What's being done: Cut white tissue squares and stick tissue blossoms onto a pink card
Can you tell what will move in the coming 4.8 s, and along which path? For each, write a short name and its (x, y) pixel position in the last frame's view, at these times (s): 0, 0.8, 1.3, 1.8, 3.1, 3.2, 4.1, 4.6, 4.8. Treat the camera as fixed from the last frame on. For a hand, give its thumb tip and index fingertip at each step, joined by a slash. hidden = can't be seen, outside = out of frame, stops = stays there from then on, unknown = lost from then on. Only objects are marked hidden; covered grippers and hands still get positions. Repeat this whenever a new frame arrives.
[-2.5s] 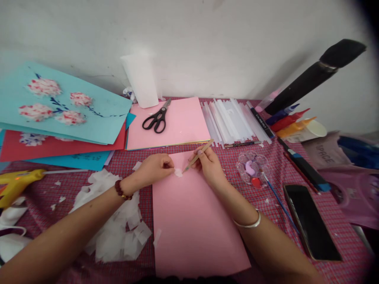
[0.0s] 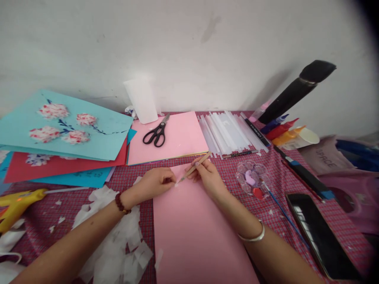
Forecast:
white tissue square: (138, 181) (142, 182) (139, 181) (176, 183) stops
left hand: (172, 183)/(175, 186) (136, 182)/(136, 179) (134, 182)/(132, 184) (171, 186)/(174, 184) (167, 185)/(176, 178) (169, 185)/(177, 180) (164, 173)/(169, 168) (145, 180)/(144, 177) (148, 179)/(144, 182)

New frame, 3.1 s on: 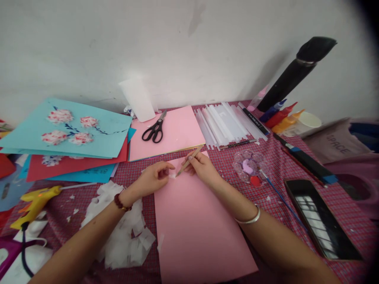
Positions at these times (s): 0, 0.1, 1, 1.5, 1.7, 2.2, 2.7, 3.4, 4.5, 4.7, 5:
wooden stick tool: (190, 160) (191, 160) (193, 159) (192, 160) (194, 158) (195, 159) (201, 155) (198, 156) (199, 154) (205, 152) (204, 152)
white tissue square: hidden hidden hidden (147, 173) (149, 174) (181, 187) (182, 176) (165, 171) (169, 162) (169, 160) (172, 157)
left hand: (166, 177)/(174, 171) (168, 177)/(175, 173) (162, 166)/(166, 162) (146, 174)/(145, 171) (148, 173)/(145, 175) (177, 182)/(176, 186) (179, 173)/(174, 177) (164, 169)/(170, 166) unknown
right hand: (188, 157)/(187, 158) (188, 157)/(187, 158) (193, 153)/(193, 155) (194, 152)/(194, 155) (195, 152)/(195, 155) (196, 152)/(196, 154) (201, 150)/(200, 152) (197, 151)/(197, 154) (200, 148)/(200, 152) (206, 146)/(205, 149) (205, 146)/(203, 149)

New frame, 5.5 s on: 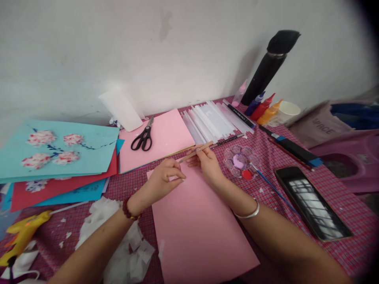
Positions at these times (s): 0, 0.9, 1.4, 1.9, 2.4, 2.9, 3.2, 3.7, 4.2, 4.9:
wooden stick tool: (196, 152) (196, 156) (189, 163) (187, 164) (186, 165) (189, 162) (185, 167) (182, 166) (190, 162) (183, 168)
white tissue square: (179, 179) (178, 178) (176, 181) (175, 181) (170, 181) stops
left hand: (183, 177)/(184, 179) (178, 176)/(178, 180) (174, 179)/(171, 186) (171, 176)/(176, 179) (153, 184)/(164, 176) (152, 185)/(163, 177) (141, 184)/(146, 179) (128, 200)/(133, 194) (120, 213)/(120, 216) (115, 201)/(113, 200)
right hand: (195, 147)/(194, 149) (196, 150)/(195, 152) (188, 157)/(187, 160) (186, 159)/(184, 162) (183, 160)/(182, 164) (187, 156)/(187, 160) (182, 162)/(182, 166) (182, 160)/(183, 163) (189, 157)/(187, 160) (181, 163)/(180, 167)

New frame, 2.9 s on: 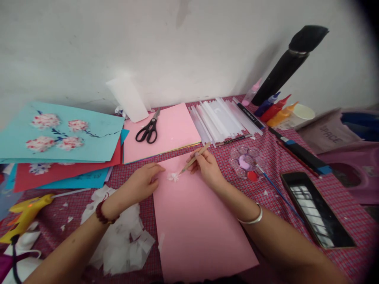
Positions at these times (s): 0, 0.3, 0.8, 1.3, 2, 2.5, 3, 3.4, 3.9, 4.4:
wooden stick tool: (195, 159) (190, 163) (187, 161) (195, 159) (188, 163) (188, 162) (189, 161) stops
white tissue square: hidden hidden hidden hidden (122, 191) (130, 185) (166, 176) (171, 175) (162, 181) (170, 174)
left hand: (156, 178)/(166, 172) (145, 176)/(150, 172) (130, 191)/(135, 186) (122, 203)/(122, 206) (118, 191)/(116, 190) (131, 180)/(127, 186) (165, 183)/(168, 184) (170, 182)/(174, 181) (159, 180)/(159, 183) (163, 183)/(167, 185)
right hand: (194, 152)/(193, 156) (188, 158)/(187, 162) (188, 155)/(188, 159) (195, 153)/(193, 156) (187, 158)/(186, 162) (187, 158)/(184, 162) (188, 157)/(186, 160) (190, 156)/(187, 159) stops

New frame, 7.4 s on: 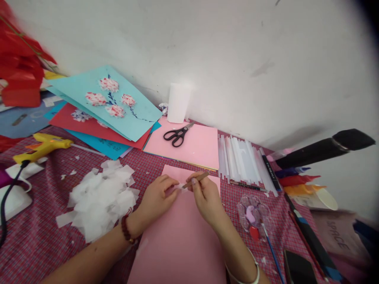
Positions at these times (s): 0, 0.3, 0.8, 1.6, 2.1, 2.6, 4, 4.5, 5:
wooden stick tool: (196, 181) (206, 178) (214, 174) (208, 226) (197, 233) (203, 228) (199, 211) (198, 204) (200, 204)
white tissue square: hidden hidden hidden hidden hidden (121, 230) (163, 180) (165, 179) (179, 189)
left hand: (174, 189)/(179, 187) (175, 187)/(178, 191) (158, 179)/(164, 168) (91, 265)/(94, 269) outside (125, 231)/(127, 231) (165, 186)/(160, 182) (166, 180)/(165, 184) (172, 190)/(174, 194)
right hand: (193, 180)/(188, 181) (203, 176)/(196, 177) (217, 171)/(214, 172) (209, 222)/(206, 217) (199, 226)/(196, 224) (206, 220)/(202, 222) (197, 206)/(192, 204) (195, 202)/(190, 197) (198, 202)/(191, 197)

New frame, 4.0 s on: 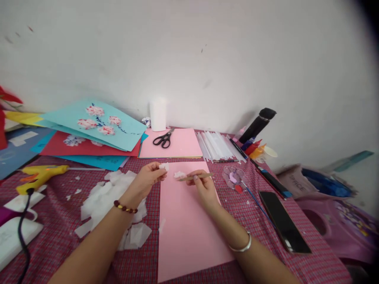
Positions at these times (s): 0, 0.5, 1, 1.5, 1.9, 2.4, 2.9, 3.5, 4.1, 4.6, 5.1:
wooden stick tool: (197, 177) (194, 174) (196, 175) (199, 175) (195, 176) (195, 176) (188, 183) (197, 177) (196, 178) (192, 177) (190, 178)
white tissue square: (165, 167) (166, 170) (178, 175) (180, 174) (179, 174) (177, 176) (176, 176) (177, 177) (179, 177) (179, 176) (176, 176)
left hand: (168, 170)/(163, 170) (167, 169)/(166, 174) (174, 177)/(175, 180) (175, 177)/(175, 182) (173, 175)/(176, 177) (168, 178)/(175, 172) (169, 177)/(175, 172) (168, 180)/(173, 173) (170, 179)/(177, 179) (169, 179)/(176, 178) (168, 178)/(173, 176)
right hand: (194, 174)/(191, 176) (192, 173)/(188, 173) (194, 174)/(189, 173) (198, 173)/(193, 173) (192, 175)/(188, 175) (193, 175)/(188, 175) (188, 184)/(179, 183) (197, 177)/(192, 176) (195, 176)/(191, 177) (190, 176)/(185, 176) (190, 179)/(183, 179)

